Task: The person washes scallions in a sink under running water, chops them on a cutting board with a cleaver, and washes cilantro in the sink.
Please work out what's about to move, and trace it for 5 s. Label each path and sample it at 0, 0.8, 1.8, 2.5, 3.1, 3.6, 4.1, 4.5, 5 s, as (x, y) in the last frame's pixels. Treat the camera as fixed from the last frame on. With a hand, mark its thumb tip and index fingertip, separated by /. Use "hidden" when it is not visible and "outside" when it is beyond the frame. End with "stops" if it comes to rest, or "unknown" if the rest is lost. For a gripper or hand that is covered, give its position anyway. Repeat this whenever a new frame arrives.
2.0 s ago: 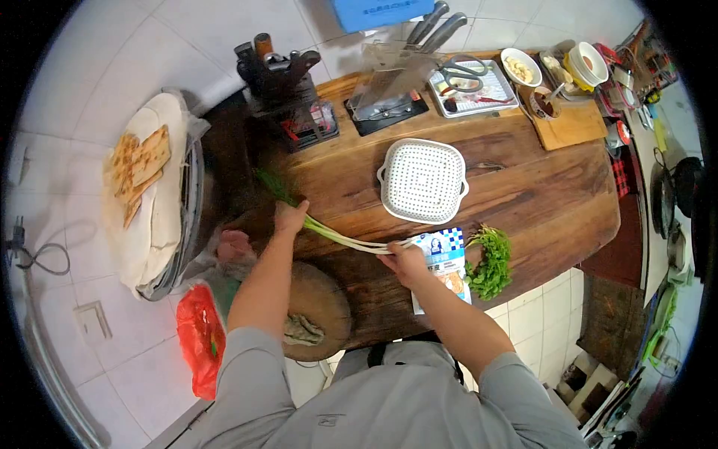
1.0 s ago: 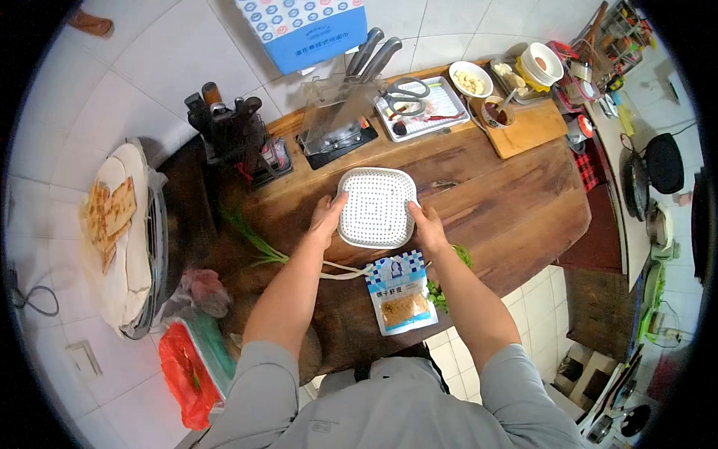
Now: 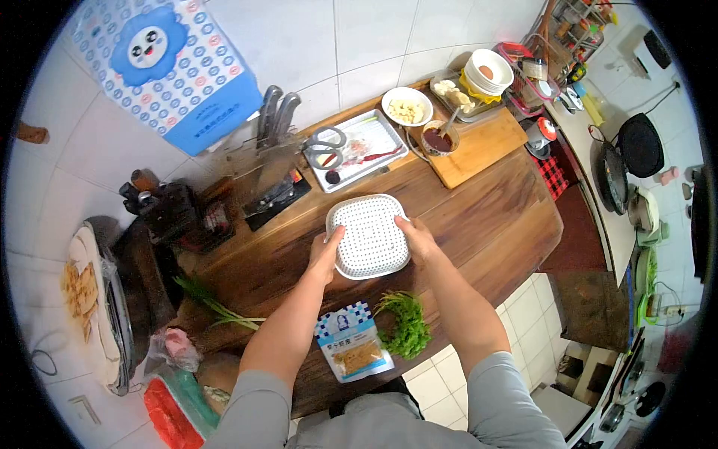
bunch of scallions: (233, 318) (233, 318) (233, 318) (233, 318) (233, 318) (237, 325) (232, 299) (227, 295) (229, 293)
white square colander: (368, 236) (406, 204) stops
blue and white dried shrimp packet: (353, 342) (353, 342) (343, 345) (315, 269) (314, 256) stops
bunch of cilantro: (405, 324) (405, 324) (386, 339) (367, 281) (348, 251) (354, 240) stops
round wooden cutting board: (222, 379) (222, 379) (222, 379) (222, 379) (222, 379) (222, 379) (222, 379) (222, 379) (230, 398)
left hand: (342, 227)/(344, 232) (381, 193)/(358, 208) (324, 343)/(311, 339) (286, 265)/(285, 258) (292, 254)/(275, 241) (254, 342)/(252, 323) (229, 309)/(228, 298) (215, 331)/(202, 314) (213, 394)/(195, 390)
right hand: (396, 218)/(402, 220) (437, 178)/(429, 183) (382, 319)/(390, 306) (364, 259)/(369, 241) (339, 229)/(342, 201) (286, 352)/(275, 324) (252, 295)/(256, 290) (257, 278)/(250, 270) (244, 379)/(232, 356)

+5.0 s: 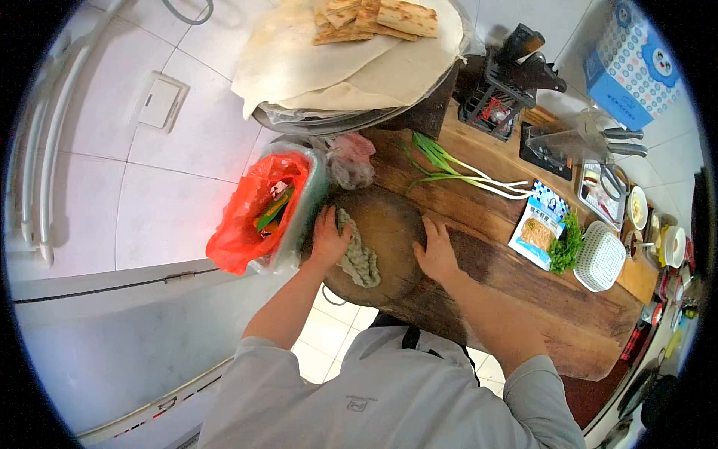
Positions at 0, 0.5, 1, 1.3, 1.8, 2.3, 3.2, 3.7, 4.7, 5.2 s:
round wooden cutting board: (374, 246) (382, 249) (451, 260) stops
gray-green dishcloth: (358, 254) (367, 259) (442, 275) (445, 274) (418, 226) (493, 259) (337, 250) (383, 256) (354, 204) (354, 204)
left hand: (349, 225)/(330, 203) (362, 227)/(336, 204) (435, 240)/(413, 214) (455, 296)/(456, 263) (411, 229)/(407, 208) (506, 279)/(513, 264) (341, 275)/(342, 256) (378, 272)/(379, 249) (414, 226)/(397, 196) (454, 273)/(451, 228)
right hand: (417, 246)/(429, 219) (404, 257)/(431, 218) (475, 269)/(503, 232) (475, 269)/(499, 238) (478, 270)/(499, 241) (523, 281)/(544, 259) (433, 295)/(447, 271) (387, 264)/(388, 254) (529, 115)/(528, 109) (513, 74)/(515, 76)

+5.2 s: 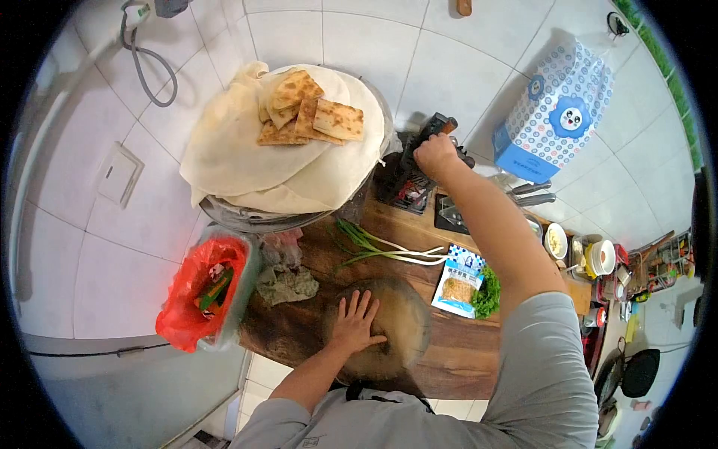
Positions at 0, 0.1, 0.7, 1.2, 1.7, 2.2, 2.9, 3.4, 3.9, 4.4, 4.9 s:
bunch of scallions: (384, 249) (384, 249) (384, 249) (384, 249) (385, 253) (399, 268) (419, 301) (439, 308) (461, 371) outside outside
black-handled patterned cleaver: (424, 152) (422, 151) (476, 184) (399, 316) (394, 320) (394, 319) (394, 319) (394, 319) (394, 319) hidden hidden
left hand: (384, 337)/(375, 300) (383, 339)/(374, 300) (382, 338)/(377, 300) (366, 276)/(365, 259) (379, 259)/(381, 246) (390, 271)/(411, 259) (408, 307)/(430, 297) (426, 313)/(450, 307) (457, 376)/(468, 371) outside outside
right hand: (425, 160)/(427, 161) (422, 158)/(426, 159) (499, 217)/(497, 193) (416, 351)/(423, 331) (411, 351)/(418, 330) (454, 282)/(451, 282) (488, 285)/(483, 296) (527, 298)/(518, 306) (459, 397)/(466, 391) outside outside

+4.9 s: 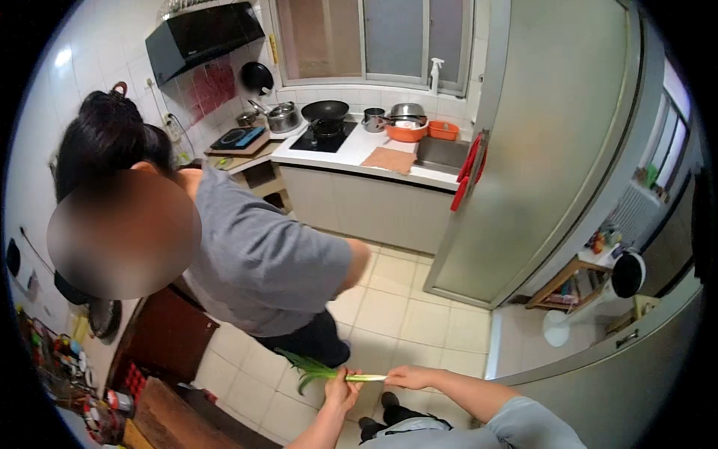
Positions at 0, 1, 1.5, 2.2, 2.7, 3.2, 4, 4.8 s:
bunch of scallions: (340, 376) (415, 190) (390, 136) (440, 108) (465, 134) (466, 138) (472, 137) (476, 136)
left hand: (340, 367)/(346, 369) (422, 192)/(422, 192) (395, 135)/(393, 135) (444, 109)/(445, 110) (472, 136)/(474, 141) (474, 143)/(474, 144) (474, 141)/(471, 143) (481, 139)/(479, 142)
right hand: (385, 382)/(389, 385) (450, 228)/(445, 236) (417, 172)/(414, 178) (438, 131)/(439, 135) (481, 155)/(481, 159) (478, 143)/(479, 145) (490, 146)/(493, 150) (498, 136)/(497, 136)

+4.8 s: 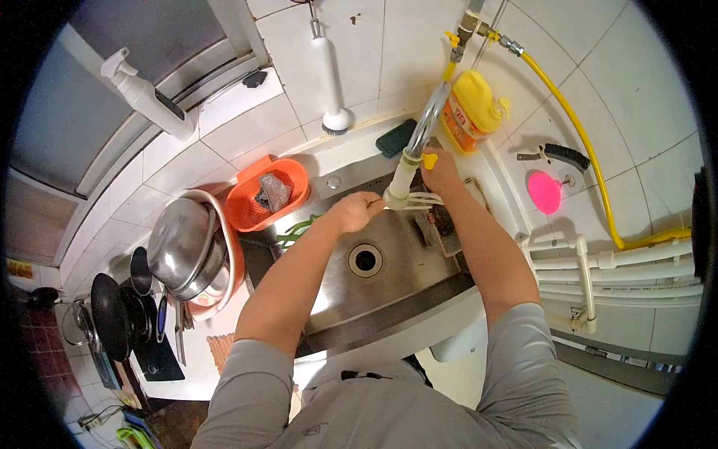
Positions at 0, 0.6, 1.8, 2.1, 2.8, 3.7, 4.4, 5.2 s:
bunch of scallions: (365, 208) (354, 226) (350, 255) (351, 254) (348, 258) (360, 265) (362, 241) (347, 239)
left hand: (382, 205)/(378, 208) (357, 226)/(355, 235) (385, 221)/(387, 229) (384, 216)/(384, 223) (383, 217)/(382, 231) (385, 221)/(387, 235) (369, 234)/(368, 249) (359, 237)/(359, 247)
right hand: (423, 161)/(416, 153) (408, 220)/(406, 225) (400, 206)/(385, 202) (390, 214)/(386, 214) (393, 212)/(388, 212) (391, 212)/(388, 216) (406, 202)/(403, 208) (407, 209)/(402, 213)

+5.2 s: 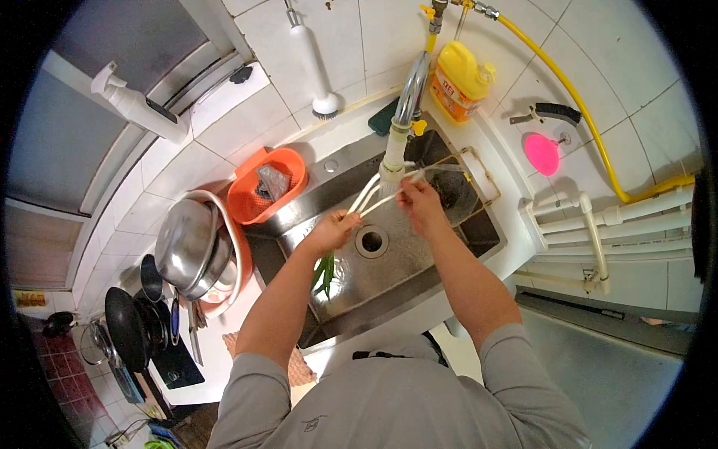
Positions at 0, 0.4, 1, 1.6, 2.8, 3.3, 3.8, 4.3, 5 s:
bunch of scallions: (348, 218) (344, 220) (328, 226) (337, 225) (339, 229) (357, 248) (368, 218) (389, 192) (368, 225)
left hand: (359, 214)/(361, 225) (358, 218)/(356, 226) (339, 227)/(337, 235) (349, 226)/(350, 232) (348, 227)/(352, 235) (364, 241)/(363, 259) (372, 227)/(369, 232) (344, 235)/(343, 238) (384, 209)/(383, 208)
right hand: (404, 182)/(400, 186) (407, 181)/(403, 187) (420, 191)/(418, 192) (388, 210)/(382, 216) (451, 197)/(453, 192) (388, 207)/(380, 207) (428, 162)/(419, 165) (471, 143)/(462, 143) (391, 191)/(385, 191)

